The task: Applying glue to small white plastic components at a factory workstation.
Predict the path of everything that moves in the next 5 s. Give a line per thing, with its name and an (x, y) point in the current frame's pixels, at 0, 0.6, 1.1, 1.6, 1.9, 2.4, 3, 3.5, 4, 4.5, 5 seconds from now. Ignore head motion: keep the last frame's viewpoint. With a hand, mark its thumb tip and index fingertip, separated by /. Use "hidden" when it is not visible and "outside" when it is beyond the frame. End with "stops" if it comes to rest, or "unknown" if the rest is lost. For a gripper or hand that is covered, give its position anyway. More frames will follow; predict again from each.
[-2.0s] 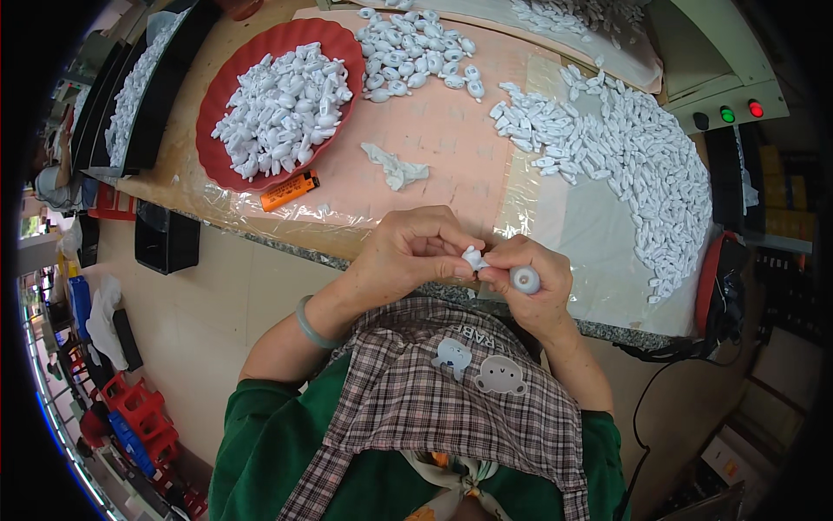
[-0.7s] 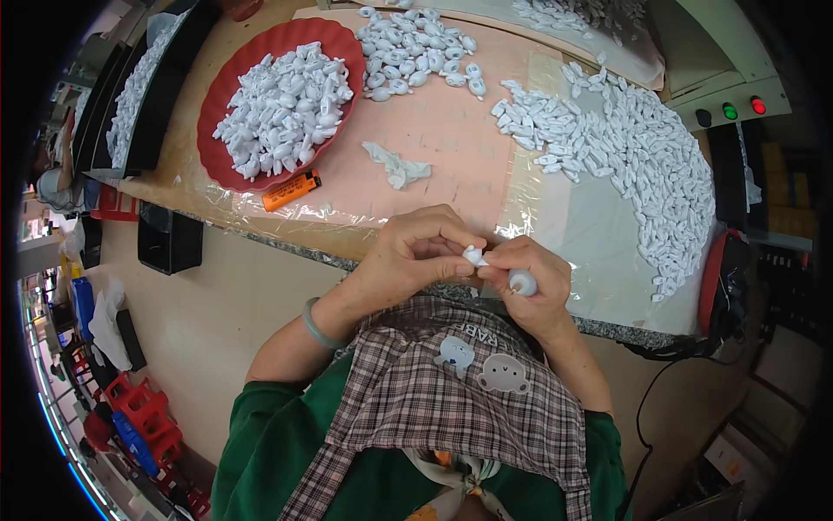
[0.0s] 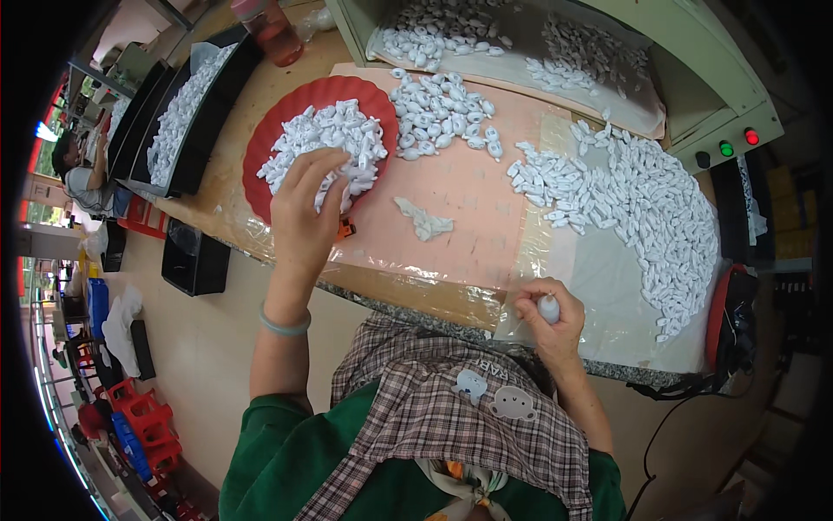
translucent glue bottle: (548, 309) (538, 307) (529, 304) (531, 301) (544, 297) (582, 307) (580, 310) (576, 314) (578, 318) (574, 326) (570, 325)
rounded white plastic body: (495, 148) (496, 165) (497, 180) (507, 273) (497, 270) (496, 277) (499, 281) (500, 284) (500, 294) stops
left hand: (349, 182)/(353, 159) (483, 152)/(500, 144) (487, 186)/(495, 171) (500, 281)/(511, 260) (490, 276)/(503, 258) (485, 283)/(503, 267) (485, 282)/(506, 266) (488, 286)/(509, 270) (489, 293)/(511, 279) (490, 290)/(504, 282) (488, 289)/(503, 280)
right hand: (516, 300)/(524, 290) (507, 302)/(518, 291) (505, 296)/(514, 284) (508, 291)/(517, 280) (524, 305)/(540, 274) (557, 312)/(572, 286) (585, 323)/(603, 267) (578, 326)/(595, 277) (579, 334)/(597, 285) (568, 350)/(594, 298) (564, 346)/(591, 296)

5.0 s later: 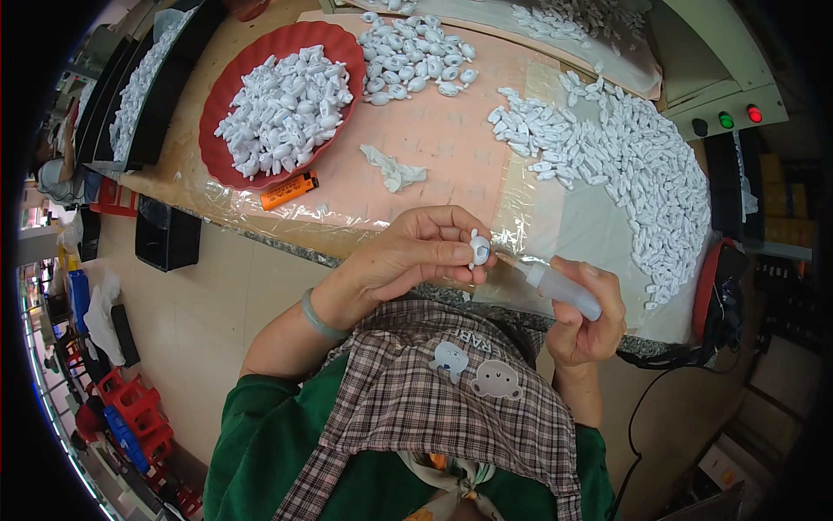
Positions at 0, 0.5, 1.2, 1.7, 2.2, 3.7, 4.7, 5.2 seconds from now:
translucent glue bottle: (564, 290) (559, 286) (570, 184) (565, 213) (562, 220) (526, 295) (519, 301) (532, 276)
rounded white plastic body: (479, 249) (477, 239) (461, 229) (457, 226) (463, 229) (472, 279) (475, 270) (458, 241)
slender white plastic piece: hidden hidden hidden (536, 208) (537, 217) (481, 286) (483, 274) (476, 249)
left hand: (469, 247)/(485, 237) (467, 242)/(481, 228) (450, 234)/(464, 218) (448, 230)/(461, 216) (454, 233)/(467, 216) (467, 295)/(480, 270) (470, 281)/(484, 259) (449, 253)/(461, 229)
right hand: (557, 314)/(587, 259) (548, 307)/(579, 257) (560, 184)/(564, 166) (546, 215)/(554, 201) (534, 225)/(540, 213) (480, 296)/(493, 283) (488, 280)/(496, 272) (493, 269)/(508, 248)

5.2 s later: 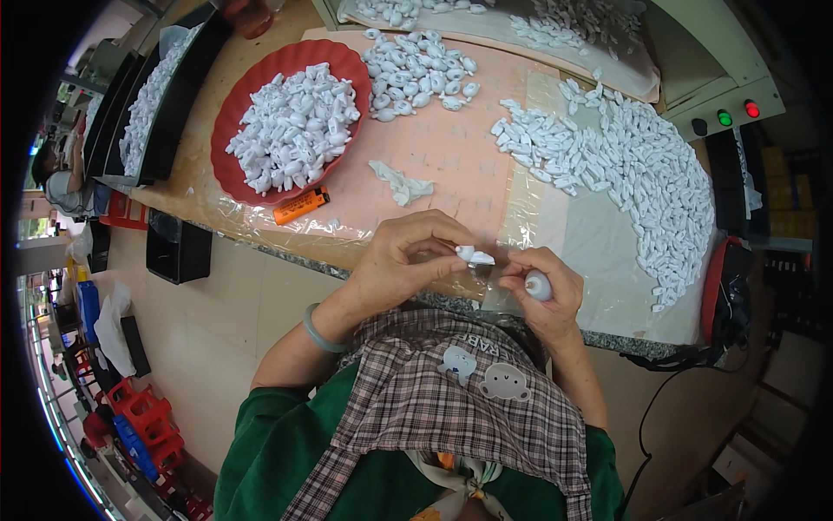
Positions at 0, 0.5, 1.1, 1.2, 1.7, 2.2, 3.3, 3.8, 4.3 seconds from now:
translucent glue bottle: (538, 284) (535, 282) (530, 282) (530, 282) (554, 261) (584, 265) (575, 283) (579, 289) (566, 297)
rounded white plastic body: hidden hidden hidden hidden (470, 203) (490, 243) (493, 256) (493, 262) (485, 251)
left hand: (457, 264)/(468, 240) (360, 128)/(368, 99) (402, 124)/(408, 120) (406, 128)/(415, 122) (469, 216)/(481, 191) (479, 246)/(499, 230) (480, 257)/(499, 242) (482, 262)/(501, 250) (475, 254)/(491, 238)
right hand: (501, 279)/(514, 258) (509, 274)/(517, 260) (511, 275)/(514, 259) (511, 275)/(513, 259) (544, 261)/(549, 241) (572, 267)/(589, 236) (578, 295)/(593, 245) (575, 305)/(596, 255) (553, 313)/(583, 270)

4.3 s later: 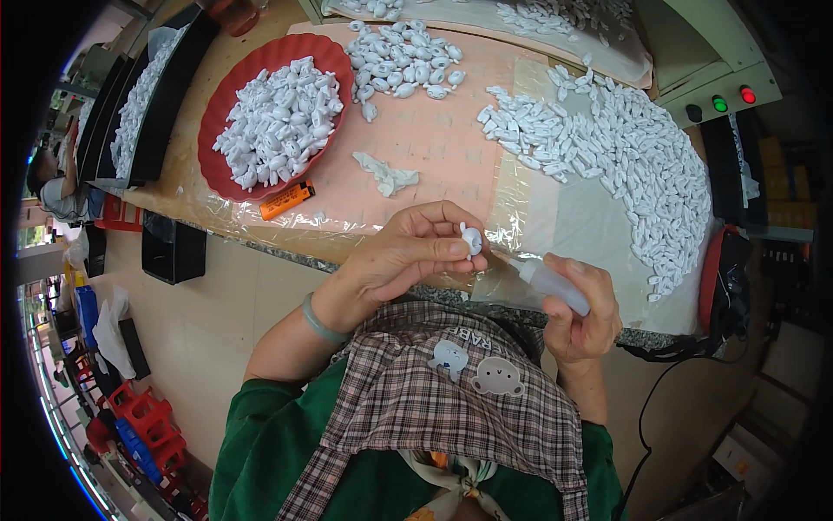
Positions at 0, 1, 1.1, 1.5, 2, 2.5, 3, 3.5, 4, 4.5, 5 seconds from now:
translucent glue bottle: (556, 287) (548, 174) (540, 171) (532, 179) (539, 220) (522, 254) (525, 259) (525, 286) (525, 299) (524, 298) (528, 274)
rounded white plastic body: (471, 240) (457, 234) (455, 236) (453, 236) (457, 230) (467, 244) (468, 245) (468, 273) (468, 284) (469, 282) (453, 245)
slender white plastic piece: hidden hidden hidden hidden (501, 220) (479, 255) (480, 252) (482, 275) (481, 287) (481, 285) (472, 247)
left hand: (461, 243)/(477, 226) (448, 239)/(461, 223) (446, 239)/(460, 223) (444, 241)/(458, 225) (451, 237)/(463, 215) (464, 255)/(473, 236) (466, 261)/(474, 239) (462, 284)/(472, 262) (462, 295)/(470, 274) (465, 294)/(473, 274) (449, 255)/(456, 233)
right hand: (543, 303)/(574, 257) (542, 173)/(544, 154) (538, 173)/(539, 153) (534, 184)/(531, 161) (507, 224)/(505, 216) (483, 261)/(490, 248) (482, 258)/(487, 251) (482, 278)/(488, 266) (478, 292)/(488, 281) (478, 290)/(490, 277) (485, 270)/(496, 238)

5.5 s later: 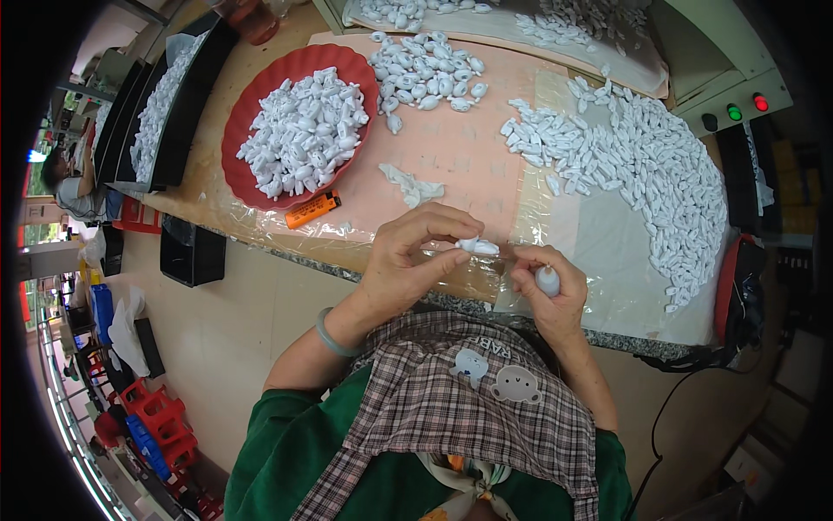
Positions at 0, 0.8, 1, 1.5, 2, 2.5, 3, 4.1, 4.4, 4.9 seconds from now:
translucent glue bottle: (547, 280) (543, 277) (540, 278) (547, 275) (582, 261) (584, 282) (577, 288) (567, 303) (573, 293) (595, 224)
rounded white plastic body: (394, 122) (394, 122) (415, 135) (466, 171) (488, 243) (493, 259) (491, 261) (489, 253) (490, 252) (479, 246)
left hand: (463, 256)/(470, 234) (352, 132)/(352, 105) (397, 132)/(407, 116) (453, 178)/(459, 166) (478, 250)/(495, 232) (480, 262)/(498, 246) (479, 262)/(499, 248) (478, 254)/(493, 242) (479, 254)/(493, 240) (467, 248)/(481, 233)
right hand: (514, 270)/(518, 252) (514, 272)/(517, 255) (514, 265)/(514, 254) (519, 269)/(529, 245) (564, 269)/(585, 238) (591, 288)/(601, 244) (582, 298)/(594, 252) (552, 319)/(583, 280) (564, 303)/(591, 266) (569, 218)/(579, 200)

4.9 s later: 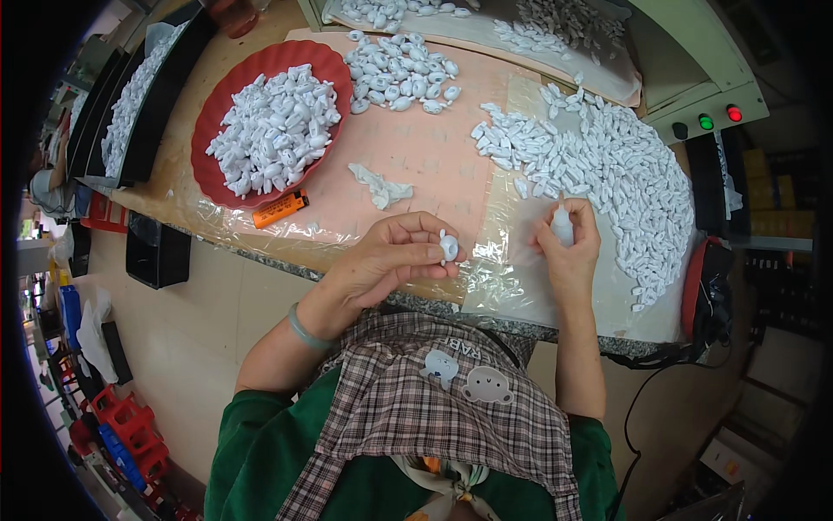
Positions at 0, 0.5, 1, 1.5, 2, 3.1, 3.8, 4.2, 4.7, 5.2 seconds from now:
translucent glue bottle: (562, 225) (526, 187) (546, 215) (517, 268) (515, 284) (505, 321) (505, 306) (507, 297) (505, 292) (505, 266)
rounded white plastic body: (448, 246) (443, 250) (449, 251) (458, 253) (461, 267) (459, 294) (456, 283) (456, 277) (451, 286) (451, 275)
slender white plastic piece: (522, 188) (517, 204) (512, 220) (475, 257) (473, 272) (468, 298) (468, 286) (468, 282) (463, 287) (464, 273)
left hand: (436, 248)/(450, 233) (433, 249)/(449, 238) (437, 250)/(454, 240) (450, 258)/(461, 241) (455, 279)/(462, 258) (453, 305)/(464, 283) (452, 295)/(460, 273) (453, 291)/(463, 266) (447, 298)/(455, 274) (449, 272)/(460, 262)
right hand: (537, 220)/(547, 202) (515, 187)/(528, 174) (521, 216)/(517, 208) (483, 260)/(486, 252) (475, 276)/(479, 268) (465, 307)/(480, 295) (469, 290)/(477, 283) (471, 285)/(479, 278) (466, 291)/(471, 285) (468, 270)/(468, 266)

